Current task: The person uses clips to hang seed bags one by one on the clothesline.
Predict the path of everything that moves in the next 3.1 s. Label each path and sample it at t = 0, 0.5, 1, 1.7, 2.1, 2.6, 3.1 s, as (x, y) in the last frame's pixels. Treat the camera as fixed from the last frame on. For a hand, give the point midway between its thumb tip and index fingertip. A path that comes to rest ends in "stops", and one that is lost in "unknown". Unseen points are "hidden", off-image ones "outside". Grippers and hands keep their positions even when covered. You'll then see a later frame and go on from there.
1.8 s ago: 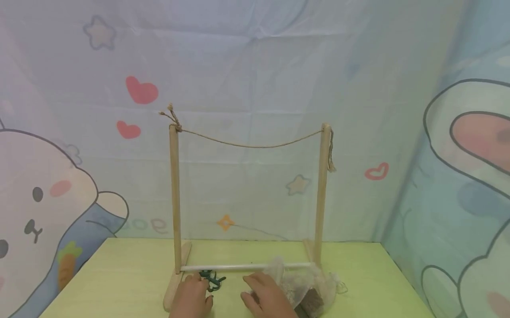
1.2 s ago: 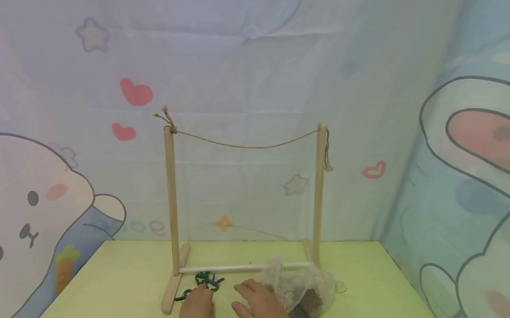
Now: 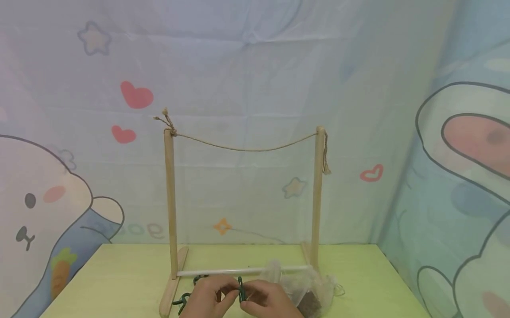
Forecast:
green plastic clip: (241, 290) (241, 288) (229, 282) (226, 284) (224, 284) (219, 277) (212, 232)
mesh bag of pale seeds: (291, 290) (291, 290) (291, 290) (287, 294) (287, 293) (284, 291) (267, 272)
left hand: (250, 281) (250, 275) (243, 267) (237, 266) (235, 265) (229, 260) (223, 222)
right hand: (248, 282) (247, 279) (281, 265) (304, 267) (304, 270) (296, 266) (274, 243)

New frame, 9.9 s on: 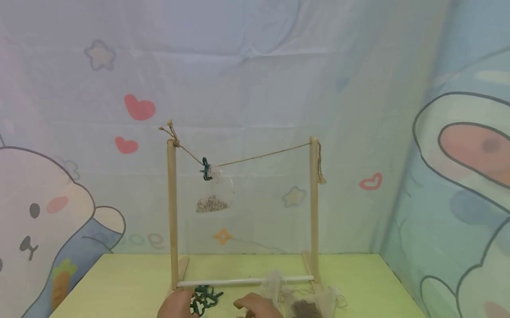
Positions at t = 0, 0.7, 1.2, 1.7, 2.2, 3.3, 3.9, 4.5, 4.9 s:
green plastic clip: hidden (234, 307) (240, 298) (233, 293) (221, 282) (224, 288) (228, 271) (228, 218) (228, 185)
mesh bag of dark brown seeds: (270, 290) (270, 290) (270, 290) (270, 290) (258, 299) (254, 296) (249, 288) (245, 254) (246, 228)

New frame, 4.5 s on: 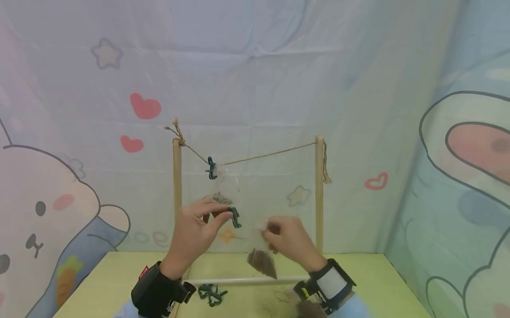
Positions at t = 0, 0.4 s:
green plastic clip: (235, 217) (235, 184)
mesh bag of dark brown seeds: (261, 256) (258, 229)
left hand: (242, 208) (242, 179)
right hand: (270, 230) (266, 204)

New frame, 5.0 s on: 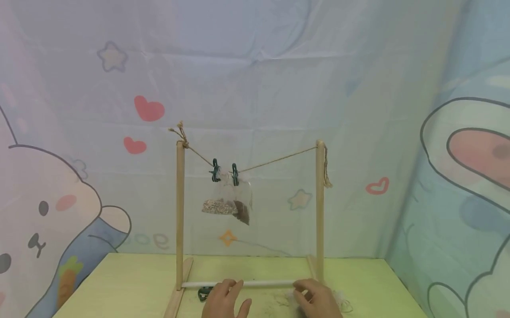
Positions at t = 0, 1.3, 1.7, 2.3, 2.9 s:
green plastic clip: hidden hidden (222, 307) (249, 284) (252, 288)
right hand: (297, 278) (252, 299) (254, 299) (258, 277) (258, 281)

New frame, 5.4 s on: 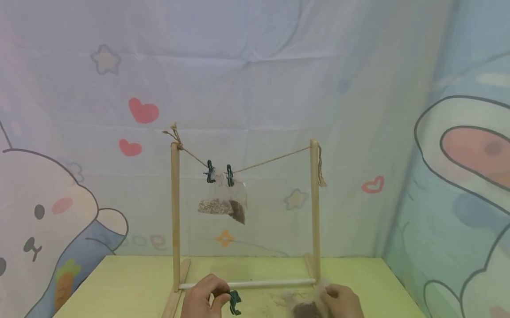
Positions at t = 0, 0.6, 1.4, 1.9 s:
green plastic clip: (234, 301) (233, 268) (248, 185) hidden
mesh bag of dark brown seeds: (308, 307) (299, 285) (284, 235) hidden
left hand: (240, 283) (240, 256) (253, 179) unknown
right hand: (325, 286) (303, 254) (287, 208) unknown

